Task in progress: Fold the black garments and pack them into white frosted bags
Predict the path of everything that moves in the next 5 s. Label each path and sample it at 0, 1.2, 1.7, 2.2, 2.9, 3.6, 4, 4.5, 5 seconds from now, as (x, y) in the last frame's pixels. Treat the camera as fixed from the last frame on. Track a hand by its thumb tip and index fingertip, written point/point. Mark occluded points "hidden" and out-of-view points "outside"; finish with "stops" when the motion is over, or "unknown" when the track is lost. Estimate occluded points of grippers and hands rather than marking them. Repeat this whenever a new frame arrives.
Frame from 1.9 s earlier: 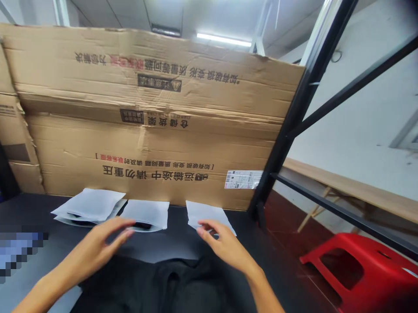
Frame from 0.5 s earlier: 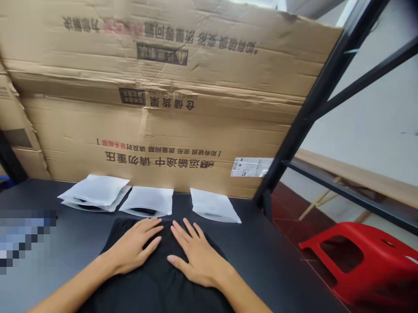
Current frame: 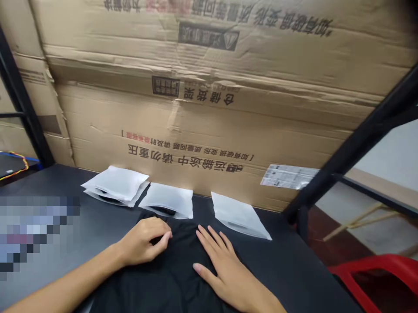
black garment: (171, 271) hidden hidden (168, 224) (168, 291) (169, 289) (172, 294) (178, 288) (182, 295)

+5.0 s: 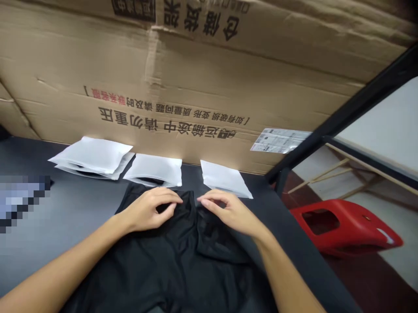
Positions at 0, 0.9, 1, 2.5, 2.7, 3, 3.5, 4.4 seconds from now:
black garment: (171, 254) (180, 248) (180, 249) (181, 262) (179, 258) (178, 254) (158, 233) (195, 217)
left hand: (172, 204)/(182, 202) (155, 205)/(155, 198) (154, 208)/(154, 199) (106, 289)/(123, 281) (114, 253)/(123, 248) (119, 238)/(119, 236) (196, 244)/(208, 236) (197, 236)/(209, 220)
right hand: (203, 204)/(197, 202) (202, 212)/(202, 206) (204, 214)/(202, 208) unknown

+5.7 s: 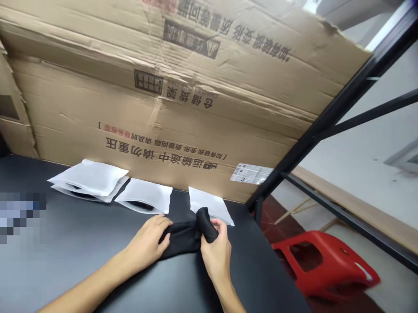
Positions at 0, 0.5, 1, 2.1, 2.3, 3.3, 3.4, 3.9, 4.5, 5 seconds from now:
black garment: (184, 237) (166, 238) (170, 239) (180, 225) (188, 225) (206, 220) (203, 221) (199, 216) (196, 210) (196, 209)
white frosted bag: (210, 204) (210, 204) (210, 204) (210, 204) (210, 204) (208, 201) (207, 202) (201, 203) (200, 201) (204, 202)
left hand: (168, 234)/(175, 222) (162, 215)/(171, 210) (169, 228)/(171, 212) (174, 215)/(171, 204) (182, 221)/(178, 207) (194, 204)/(197, 202) (194, 205)/(196, 201) (195, 207)/(198, 204) (198, 208)/(203, 207) (191, 206)/(198, 203)
right hand: (204, 231)/(208, 220) (165, 267)/(164, 225) (182, 228)/(185, 216) (188, 222)/(183, 210) (191, 217)/(188, 210) (212, 222)/(208, 208) (210, 223)/(203, 209) (214, 229)/(201, 205) (201, 213)/(195, 196) (210, 217)/(199, 202)

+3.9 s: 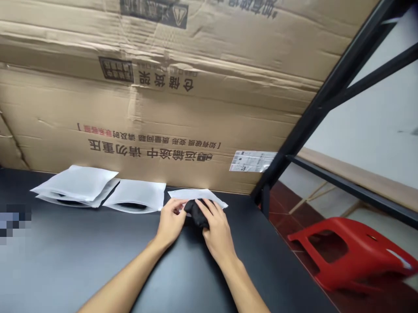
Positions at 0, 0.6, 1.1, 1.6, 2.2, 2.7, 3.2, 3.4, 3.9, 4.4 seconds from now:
white frosted bag: (197, 198) (197, 196) (201, 197) (202, 197) (201, 184) (141, 179) (141, 189) stops
white frosted bag: (76, 183) (76, 183) (76, 183) (76, 183) (76, 183) (76, 183) (76, 183) (80, 180) (71, 177) (85, 173)
left hand: (189, 203)/(193, 200) (192, 204)/(198, 202) (186, 202)/(194, 198) (182, 199)/(189, 196) (152, 254)/(157, 262) (136, 229)/(132, 237) (100, 191)/(106, 187) (70, 183)/(54, 180) (68, 175)/(66, 173) (84, 180)/(78, 178)
right hand: (213, 226)/(197, 200) (199, 209)/(191, 191) (209, 212)/(197, 197) (192, 211)/(189, 198) (212, 197)/(209, 184) (150, 189)/(141, 174) (164, 215)/(166, 209) (168, 214)/(170, 208) (159, 217)/(159, 209) (146, 230)/(157, 198)

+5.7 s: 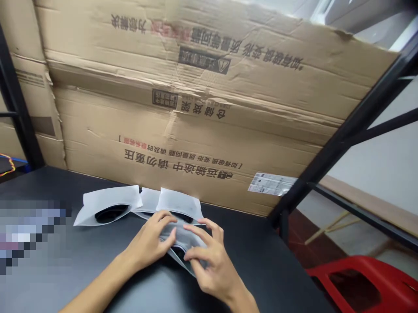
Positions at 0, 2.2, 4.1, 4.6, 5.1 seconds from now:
white frosted bag: (186, 243) (271, 233) stops
black garment: (180, 254) (199, 261) (206, 233) (208, 273) (215, 289)
left hand: (173, 230)/(180, 222) (196, 245)/(201, 228) (139, 196)/(135, 203) outside/(202, 312) unknown
right hand: (198, 253)/(186, 260) (208, 239)/(207, 250) (280, 237)/(255, 219) (247, 222)/(242, 217) (268, 236)/(257, 235)

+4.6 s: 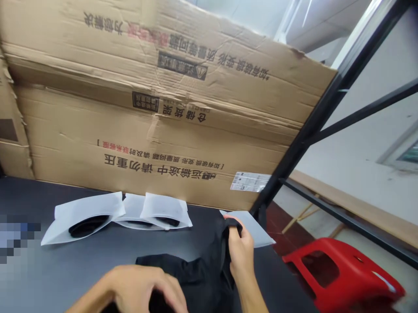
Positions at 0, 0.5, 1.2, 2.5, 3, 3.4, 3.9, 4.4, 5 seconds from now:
black garment: (193, 276) (199, 291) (180, 267) stops
right hand: (229, 220)/(224, 216) (246, 231)/(237, 231) (216, 250)/(219, 228) (218, 235)/(216, 236) (218, 247)/(209, 231) (220, 233)/(215, 229) (211, 237)/(211, 237) (213, 231)/(211, 230) (217, 225)/(213, 222)

